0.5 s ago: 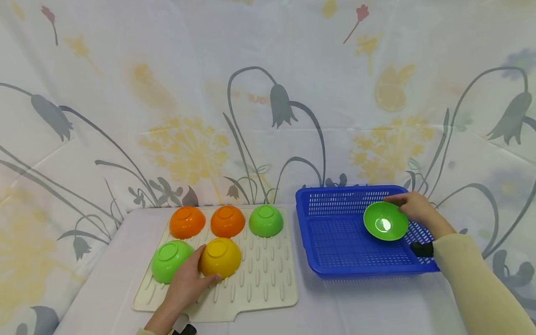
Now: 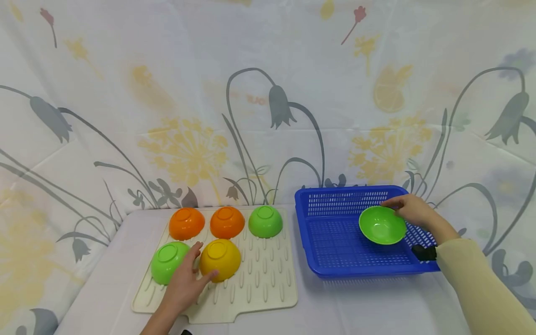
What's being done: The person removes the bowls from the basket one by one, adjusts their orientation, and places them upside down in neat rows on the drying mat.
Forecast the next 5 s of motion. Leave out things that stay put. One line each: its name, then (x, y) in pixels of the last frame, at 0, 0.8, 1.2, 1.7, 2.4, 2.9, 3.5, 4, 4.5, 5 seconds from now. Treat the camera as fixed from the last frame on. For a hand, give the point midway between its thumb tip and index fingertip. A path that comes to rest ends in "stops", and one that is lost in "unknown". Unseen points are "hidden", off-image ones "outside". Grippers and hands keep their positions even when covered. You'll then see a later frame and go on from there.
green plastic bowl: (382, 225) (351, 221) (324, 234) (293, 264) (286, 270) (278, 267) (276, 263) (276, 250) (274, 253) (269, 257)
left hand: (214, 254) (227, 242) (257, 247) (281, 260) (278, 264) (272, 267) (267, 263) (264, 255) (260, 247) (257, 250)
right hand: (389, 209) (360, 204) (336, 217) (305, 240) (299, 243) (300, 238) (298, 243) (300, 242) (295, 255) (289, 260)

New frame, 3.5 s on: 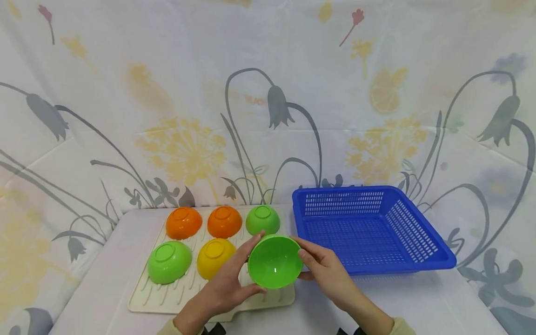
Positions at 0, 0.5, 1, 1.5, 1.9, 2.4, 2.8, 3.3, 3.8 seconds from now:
green plastic bowl: (275, 262) (275, 248) (272, 252) (267, 255) (266, 260) (266, 268) (263, 267) (264, 265) (265, 262)
left hand: (265, 262) (262, 254) (258, 246) (255, 249) (258, 257) (259, 266) (258, 266) (258, 264) (258, 260)
right hand: (295, 242) (298, 241) (293, 254) (287, 258) (283, 254) (278, 262) (275, 263) (276, 261) (275, 259)

